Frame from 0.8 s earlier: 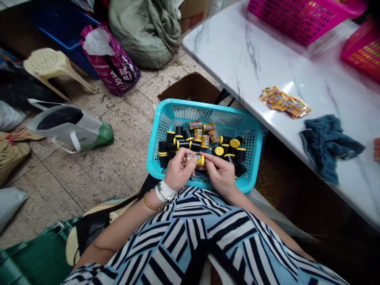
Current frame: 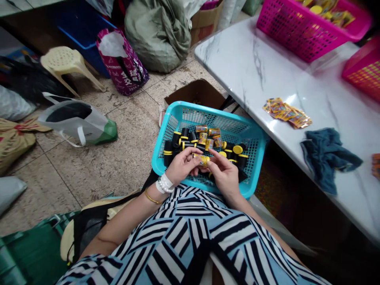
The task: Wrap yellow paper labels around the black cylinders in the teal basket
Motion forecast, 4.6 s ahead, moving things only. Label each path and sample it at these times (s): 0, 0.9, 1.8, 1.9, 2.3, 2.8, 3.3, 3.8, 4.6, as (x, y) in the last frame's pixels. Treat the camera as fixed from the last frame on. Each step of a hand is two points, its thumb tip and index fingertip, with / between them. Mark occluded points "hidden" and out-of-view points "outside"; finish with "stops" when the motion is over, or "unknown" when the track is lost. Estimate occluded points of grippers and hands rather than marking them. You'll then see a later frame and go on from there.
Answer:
black cylinder with yellow label: (202, 160) (203, 167) (219, 141) (237, 125) (224, 157) (211, 175) (227, 141) stops
left hand: (202, 156)/(201, 158) (206, 156)/(200, 169) (201, 166)/(200, 163) unknown
right hand: (207, 163)/(205, 152) (209, 169)/(207, 166) (228, 135)/(223, 130) (239, 126)/(235, 123) (224, 167)/(227, 151) (213, 179)/(214, 171) (234, 153)/(233, 144) (219, 167)/(218, 154) (262, 129)/(258, 123)

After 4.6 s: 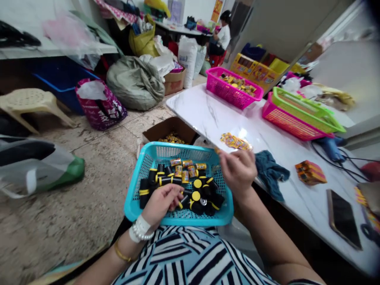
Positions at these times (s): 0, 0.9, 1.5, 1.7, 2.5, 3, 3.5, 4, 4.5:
yellow printed label: (218, 151) (177, 196) (180, 189) (180, 188) (175, 191) (173, 188) (176, 186) (177, 188) (180, 184)
left hand: (181, 186)/(184, 191) (177, 186)/(175, 189) (174, 196)/(178, 197) (175, 195)/(179, 196) (173, 189)/(170, 192) (173, 188)/(170, 189) (176, 186)/(175, 187) (175, 186)/(176, 188) (172, 185)/(174, 183)
right hand: (221, 158)/(218, 153) (179, 189)/(182, 198) (184, 183)/(187, 196) (185, 183)/(186, 194) (240, 165)/(245, 159) (194, 186)/(196, 182) (189, 188)/(189, 179) (187, 191)/(188, 183) (189, 190)/(191, 180)

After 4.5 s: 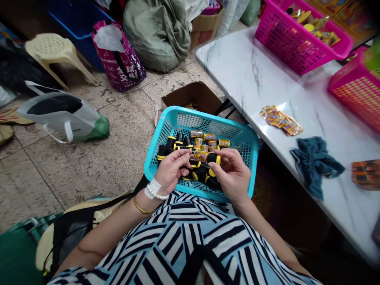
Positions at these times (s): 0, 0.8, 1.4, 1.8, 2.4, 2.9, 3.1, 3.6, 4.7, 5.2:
yellow printed label: (200, 156) (209, 156) (204, 160) (203, 162) (202, 159) (205, 165) (204, 165) (220, 136) stops
black cylinder with yellow cap: (213, 158) (213, 157) (207, 161) (205, 162) (205, 160) (206, 167) (205, 167) (219, 136) stops
left hand: (193, 156)/(193, 153) (213, 153)/(212, 155) (207, 156)/(205, 156) (211, 166)/(212, 159) (210, 161)/(204, 164) (209, 157)/(204, 168) (210, 158)/(204, 168) (199, 150)/(200, 155) (196, 154)/(193, 157) (196, 155)/(194, 158)
right hand: (211, 164)/(215, 155) (212, 164)/(214, 150) (213, 166)/(214, 157) (211, 170)/(212, 164) (209, 166)/(211, 160) (208, 170)/(207, 161) (208, 169)/(208, 164) (229, 158)/(231, 146) (277, 153)/(282, 144) (262, 118)/(271, 111)

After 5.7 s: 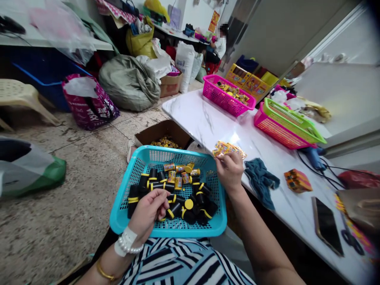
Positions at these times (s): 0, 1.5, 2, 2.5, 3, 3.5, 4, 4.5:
yellow printed label: (218, 154) (175, 196) (169, 196) (169, 204) (173, 195) (172, 193) (175, 199) (174, 195)
black cylinder with yellow cap: hidden hidden hidden (204, 193) (186, 193) (184, 193) (180, 199) (178, 196)
left hand: (169, 193)/(168, 197) (162, 197)/(166, 197) (169, 203)/(168, 201) (168, 199)/(166, 201) (171, 193)/(169, 193) (166, 191)/(167, 193) (177, 201)/(177, 196) (176, 194)/(178, 194)
right hand: (218, 157)/(217, 159) (172, 202)/(171, 207) (170, 200)/(172, 207) (202, 193)/(203, 189) (188, 197)/(186, 185) (182, 202)/(182, 190) (181, 209)/(178, 197) (182, 203)/(179, 193)

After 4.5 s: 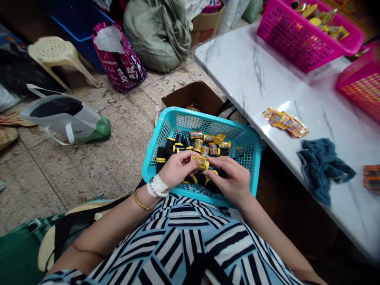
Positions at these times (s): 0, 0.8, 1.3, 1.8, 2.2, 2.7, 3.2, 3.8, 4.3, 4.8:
yellow printed label: (199, 162) (203, 166) (206, 166) (204, 164) (204, 162) (233, 144) stops
black cylinder with yellow cap: (202, 164) (206, 167) (208, 169) (205, 167) (204, 165) (233, 144) stops
yellow printed label: hidden hidden hidden hidden hidden hidden hidden hidden (271, 112) (214, 150)
left hand: (203, 162)/(204, 162) (206, 161)/(203, 164) (205, 160)/(202, 169) (207, 160)/(204, 170) (203, 156)/(197, 176) (206, 165)/(209, 167) (205, 165)/(206, 170) (204, 164)/(203, 167) (196, 160)/(196, 163) (209, 161)/(206, 157)
right hand: (208, 172)/(207, 161) (209, 173)/(206, 162) (209, 172)/(209, 166) (208, 173)/(206, 164) (207, 176)/(202, 169) (241, 156)/(242, 143) (224, 154)/(229, 154) (236, 156)/(240, 149) (272, 118)/(269, 122) (222, 161)/(217, 155)

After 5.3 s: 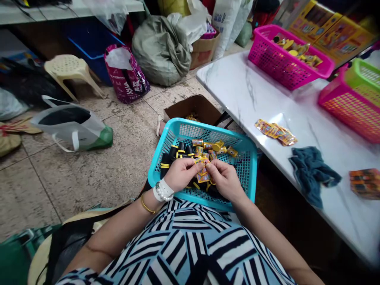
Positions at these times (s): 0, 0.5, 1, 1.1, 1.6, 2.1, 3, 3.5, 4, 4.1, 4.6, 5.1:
yellow printed label: (202, 173) (197, 165) (201, 168) (203, 168) (203, 167) (194, 166) (215, 176) (210, 176) (207, 173) (204, 171) (201, 176) (198, 175)
yellow printed label: (203, 164) (256, 148) (272, 143) stops
black cylinder with yellow cap: hidden hidden hidden hidden hidden hidden hidden hidden hidden hidden (227, 161) (225, 170)
left hand: (207, 166)/(203, 175) (199, 160)/(195, 170) (205, 164)/(198, 166) (205, 164)/(200, 167) (199, 170)/(196, 171) (196, 166)/(191, 171) (198, 187)/(201, 186) (200, 179)/(199, 177) (203, 179)/(199, 179) (200, 177)/(197, 176) (200, 175)/(192, 174) (198, 174)/(194, 172)
right hand: (207, 164)/(212, 177) (262, 141)/(261, 155) (248, 149)/(243, 147) (215, 161)/(214, 164) (209, 163)/(208, 172) (288, 161)/(303, 156) (228, 170)/(219, 182) (222, 176)/(216, 186) (211, 180)/(205, 180) (206, 180)/(201, 178) (222, 164)/(226, 164) (225, 175)/(225, 160)

